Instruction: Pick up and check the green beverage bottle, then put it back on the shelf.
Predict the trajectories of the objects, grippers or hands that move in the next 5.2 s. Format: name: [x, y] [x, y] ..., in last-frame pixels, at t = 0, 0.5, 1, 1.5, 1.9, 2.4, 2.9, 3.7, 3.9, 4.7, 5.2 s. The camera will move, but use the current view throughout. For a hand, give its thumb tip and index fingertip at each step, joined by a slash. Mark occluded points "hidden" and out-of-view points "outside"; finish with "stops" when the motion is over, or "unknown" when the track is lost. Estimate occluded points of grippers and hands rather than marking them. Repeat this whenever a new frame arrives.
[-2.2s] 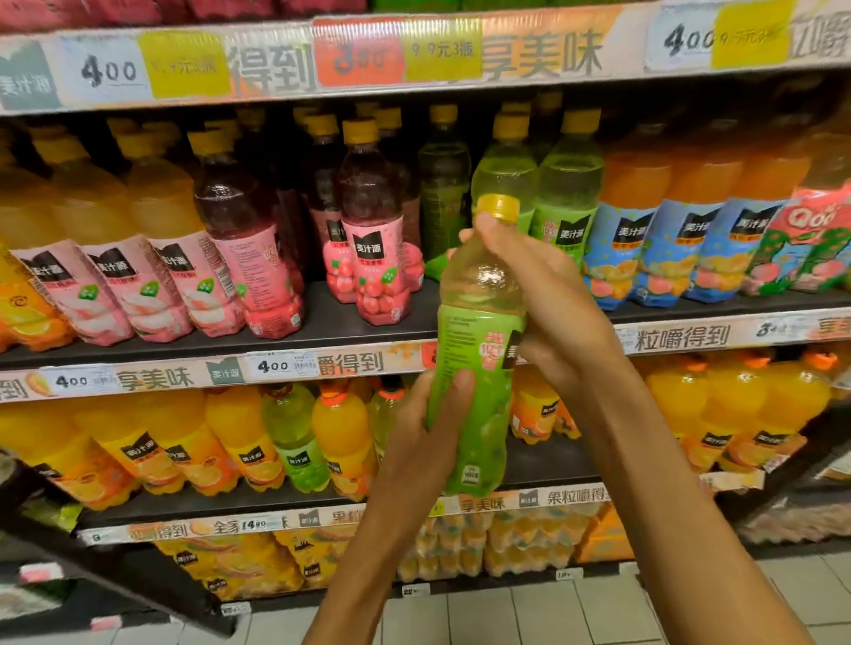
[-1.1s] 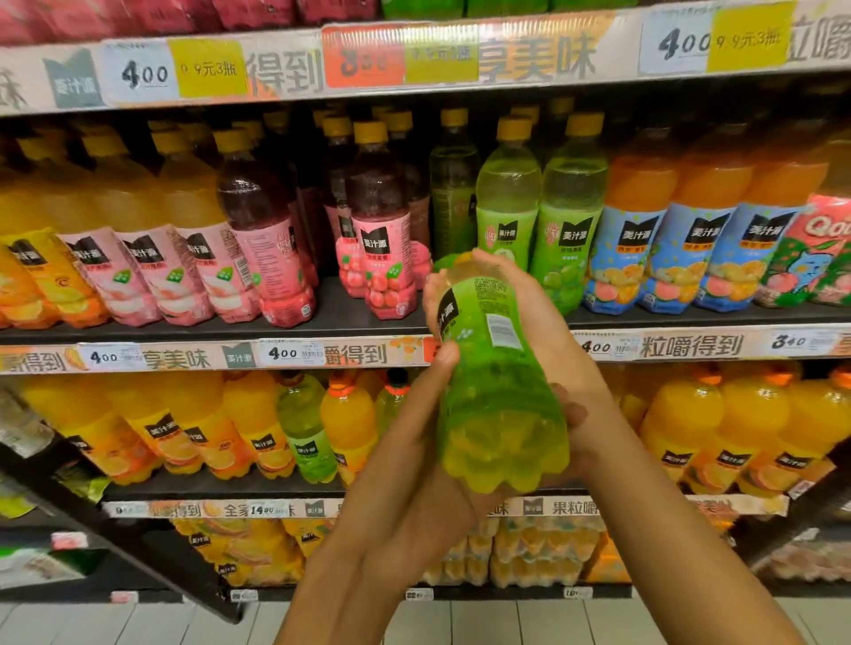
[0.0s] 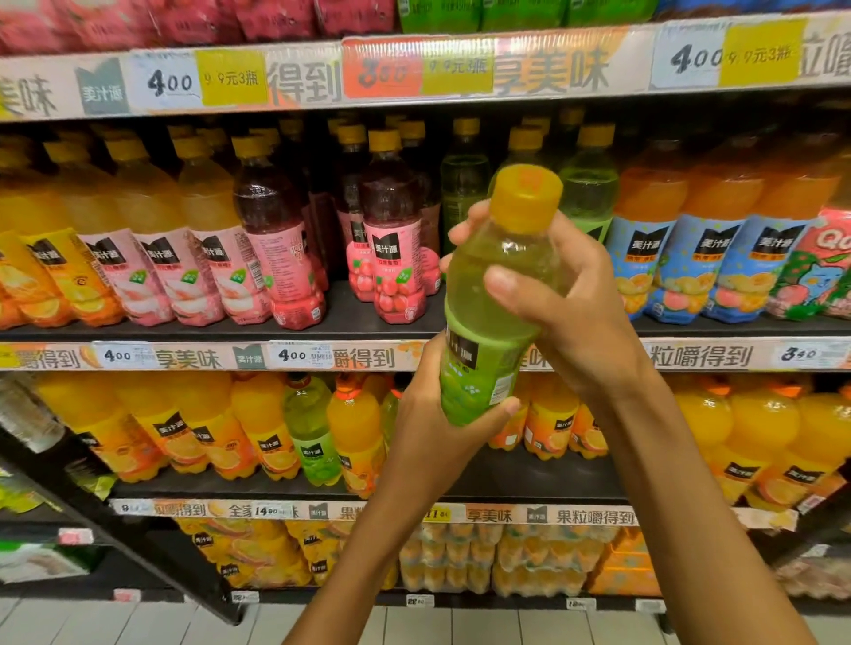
green juice bottle with yellow cap: [495, 306] [529, 334] [500, 322] [502, 320] [485, 319] [486, 338] [476, 367] [488, 321] [498, 332] [475, 324] [472, 318]
left hand: [521, 399]/[479, 330] [549, 461]/[541, 382] [448, 345]/[509, 357] [447, 335]/[510, 357] [455, 340]/[498, 353] [442, 339]/[523, 364] [479, 363]/[514, 364] [519, 414]/[494, 345] [511, 427]/[474, 341] [429, 352]/[494, 363] [436, 347]/[497, 354]
right hand: [480, 273]/[471, 219] [558, 216]/[453, 232] [524, 190]/[448, 210] [538, 207]/[483, 208] [495, 206]/[462, 216] [475, 217]/[449, 235] [453, 270]/[423, 314] [463, 347]/[465, 238] [464, 385]/[471, 256] [480, 212]/[448, 218] [496, 206]/[454, 224]

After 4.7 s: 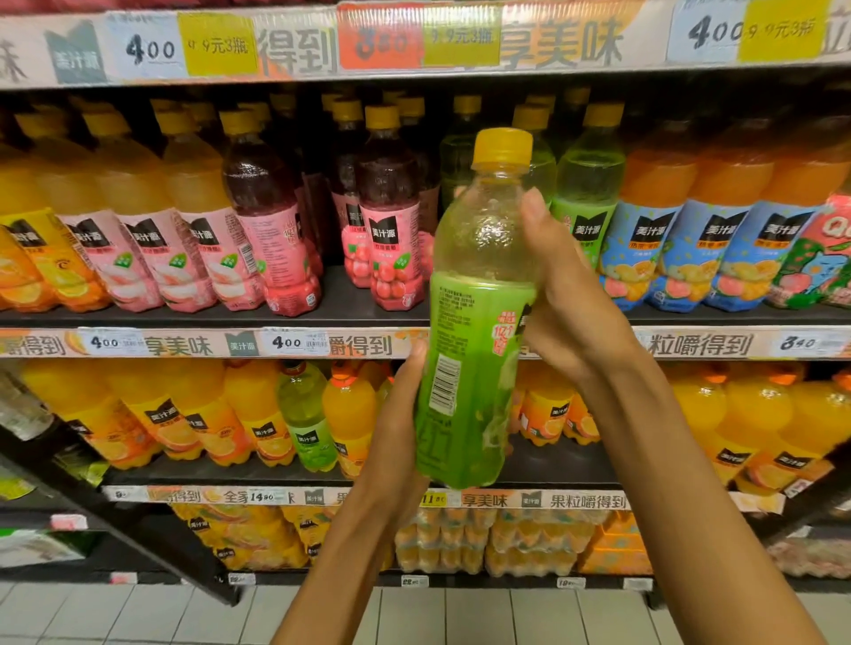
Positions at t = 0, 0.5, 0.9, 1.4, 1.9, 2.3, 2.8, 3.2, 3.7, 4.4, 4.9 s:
green juice bottle with yellow cap: [479, 313] [476, 306] [483, 289] [485, 279] [467, 226] [454, 221] [455, 212] stops
green juice bottle with yellow cap: [535, 166] [535, 166] [535, 166] [535, 166] [535, 166] [535, 166] [535, 166] [535, 166] [528, 192] [565, 299] [543, 355]
left hand: [431, 341]/[496, 351] [438, 335]/[500, 342] [471, 324]/[496, 314] [448, 295]/[509, 317] [484, 317]/[446, 260] [474, 301]/[434, 262] [476, 296]/[422, 258] [466, 293]/[426, 259] [508, 311]/[477, 262] [562, 385]/[536, 336] [482, 341]/[543, 386]
right hand: [487, 193]/[452, 200] [503, 188]/[457, 206] [477, 188]/[465, 194] [492, 167]/[454, 174] [460, 165]/[468, 140] [449, 185]/[489, 147] [450, 214]/[486, 166] [463, 196]/[496, 160] [493, 203]/[563, 132] [557, 188]/[521, 178] [539, 199]/[500, 213]

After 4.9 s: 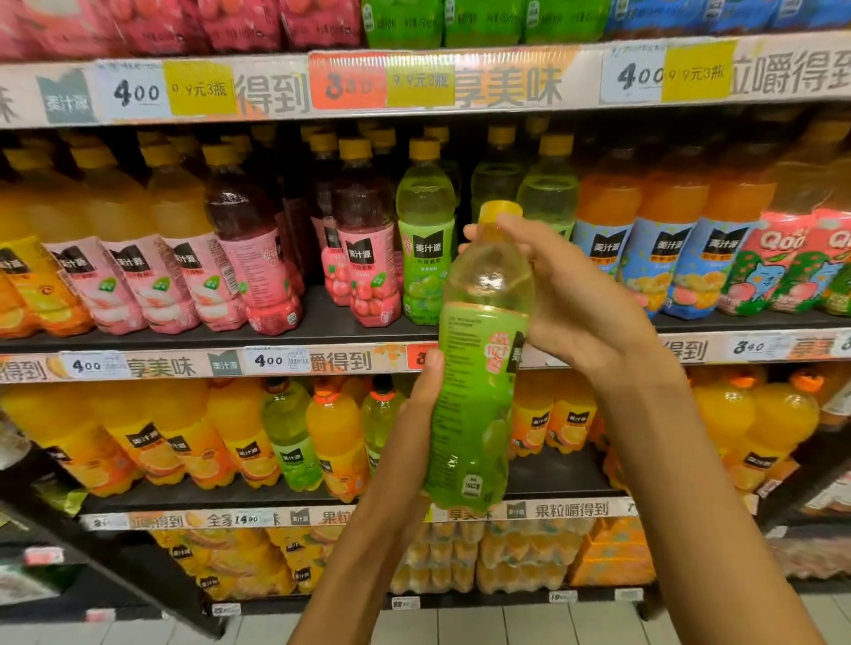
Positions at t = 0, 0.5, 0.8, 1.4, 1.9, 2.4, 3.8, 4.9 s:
green juice bottle with yellow cap: [481, 359] [490, 352] [483, 375] [466, 394] [473, 327] [476, 325] [482, 344] [489, 331]
left hand: [446, 351]/[506, 393] [457, 359]/[509, 375] [452, 367]/[530, 396] [456, 438]/[508, 397] [495, 428]/[469, 356] [482, 434]/[453, 333] [447, 350]/[515, 374] [473, 370]/[507, 369]
right hand: [491, 222]/[459, 235] [491, 205]/[459, 245] [467, 243]/[444, 266] [452, 286]/[425, 323] [461, 260]/[435, 223] [472, 299]/[419, 237] [480, 231]/[451, 242] [492, 223]/[468, 242]

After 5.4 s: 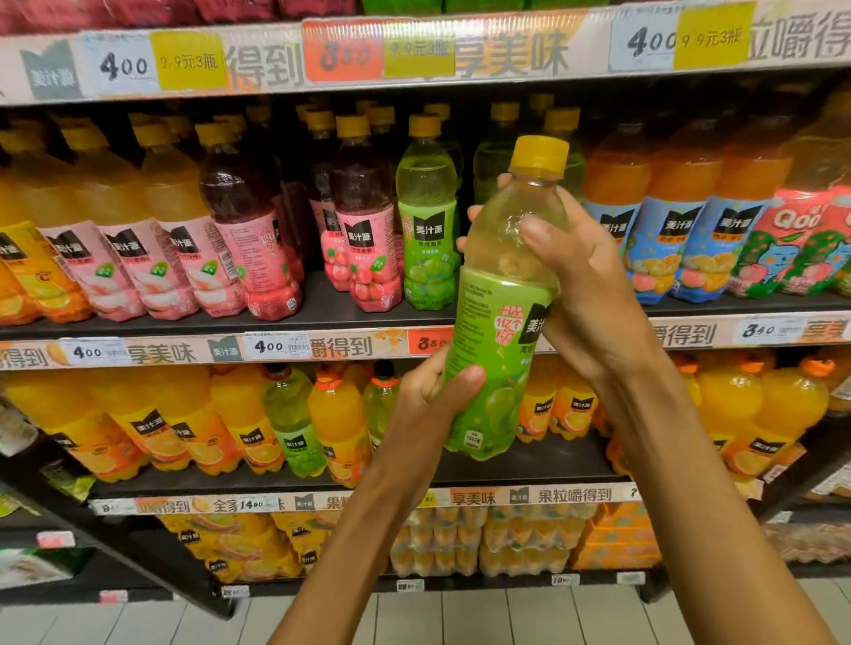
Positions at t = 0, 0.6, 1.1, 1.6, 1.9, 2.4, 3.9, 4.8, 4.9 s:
green juice bottle with yellow cap: [505, 301] [511, 294] [496, 237] [489, 222] [487, 214] stops
green juice bottle with yellow cap: [565, 166] [565, 166] [565, 166] [565, 166] [565, 166] [565, 166] [573, 337] [662, 358] [657, 362]
left hand: [497, 370]/[504, 342] [521, 368]/[499, 288] [504, 314]/[472, 267] [491, 294]/[459, 262] [495, 284]/[459, 253] [494, 296]/[465, 252] [564, 397]/[555, 353] [650, 337]/[700, 362] [660, 337]/[701, 353]
right hand: [507, 222]/[495, 185] [477, 297]/[512, 209] [468, 195]/[501, 157] [479, 210]/[516, 157] [480, 206]/[520, 164] [534, 163]/[570, 155] [582, 224]/[546, 239] [642, 221]/[605, 251] [615, 242]/[574, 270]

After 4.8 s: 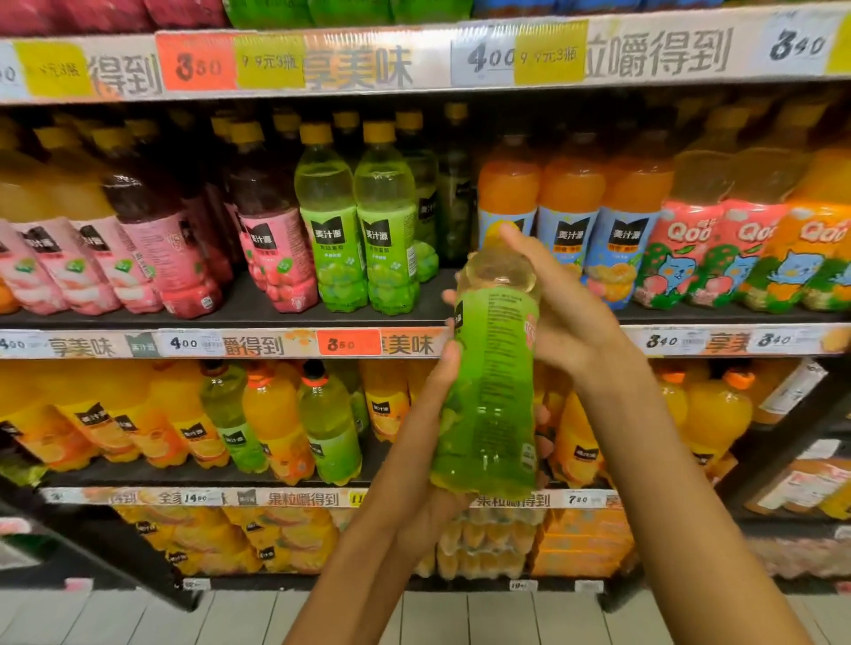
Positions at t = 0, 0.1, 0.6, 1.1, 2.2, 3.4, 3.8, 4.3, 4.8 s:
green juice bottle with yellow cap: [492, 366] [492, 369] [471, 355] [470, 308] [462, 346] [475, 340] [483, 371] [474, 302] [474, 304]
left hand: [467, 345]/[536, 371] [469, 344]/[536, 361] [466, 364]/[520, 365] [503, 407]/[473, 339] [435, 357]/[484, 368] [447, 340]/[505, 345] [477, 363]/[518, 370] [507, 391]/[485, 337] [497, 365]/[459, 308]
right hand: [490, 232]/[465, 259] [477, 251]/[448, 277] [461, 236]/[438, 263] [478, 224]/[455, 206] [480, 237]/[448, 240] [471, 233]/[450, 241] [455, 269]/[436, 297] [471, 240]/[466, 204] [449, 330]/[451, 237]

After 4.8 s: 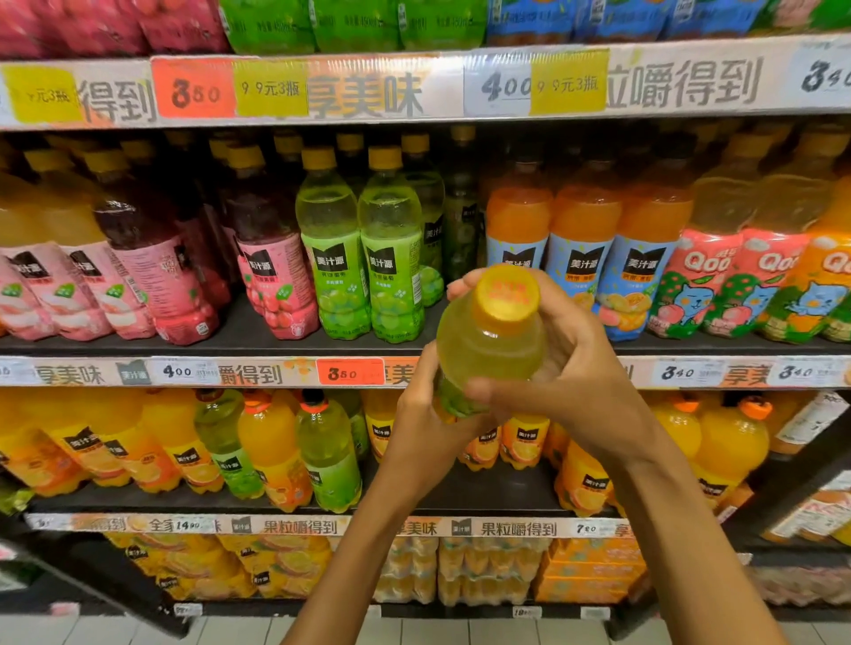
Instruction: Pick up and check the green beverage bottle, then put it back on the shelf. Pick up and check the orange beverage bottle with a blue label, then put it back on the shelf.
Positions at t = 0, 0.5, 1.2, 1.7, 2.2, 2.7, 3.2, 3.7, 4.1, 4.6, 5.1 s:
green juice bottle with yellow cap: [488, 346] [455, 273] [457, 253] [453, 246] stops
orange drink bottle with blue label: [517, 233] [517, 233] [517, 233] [517, 233] [518, 241] [553, 288] [551, 383] [540, 391] [527, 403] [530, 410] [534, 417]
left hand: [509, 405]/[468, 342] [474, 340]/[439, 299] [472, 322]/[427, 287] [469, 327]/[426, 293] [485, 328]/[448, 283] [557, 379]/[510, 324] [548, 437]/[550, 412] [477, 400]/[550, 414] [480, 411]/[577, 464] unknown
right hand: [463, 380]/[464, 277] [429, 240]/[464, 190] [441, 253]/[486, 198] [443, 237]/[495, 197] [494, 234]/[563, 181] [532, 276]/[554, 229] [558, 267]/[529, 276] [550, 245]/[506, 258] [547, 241]/[480, 269] unknown

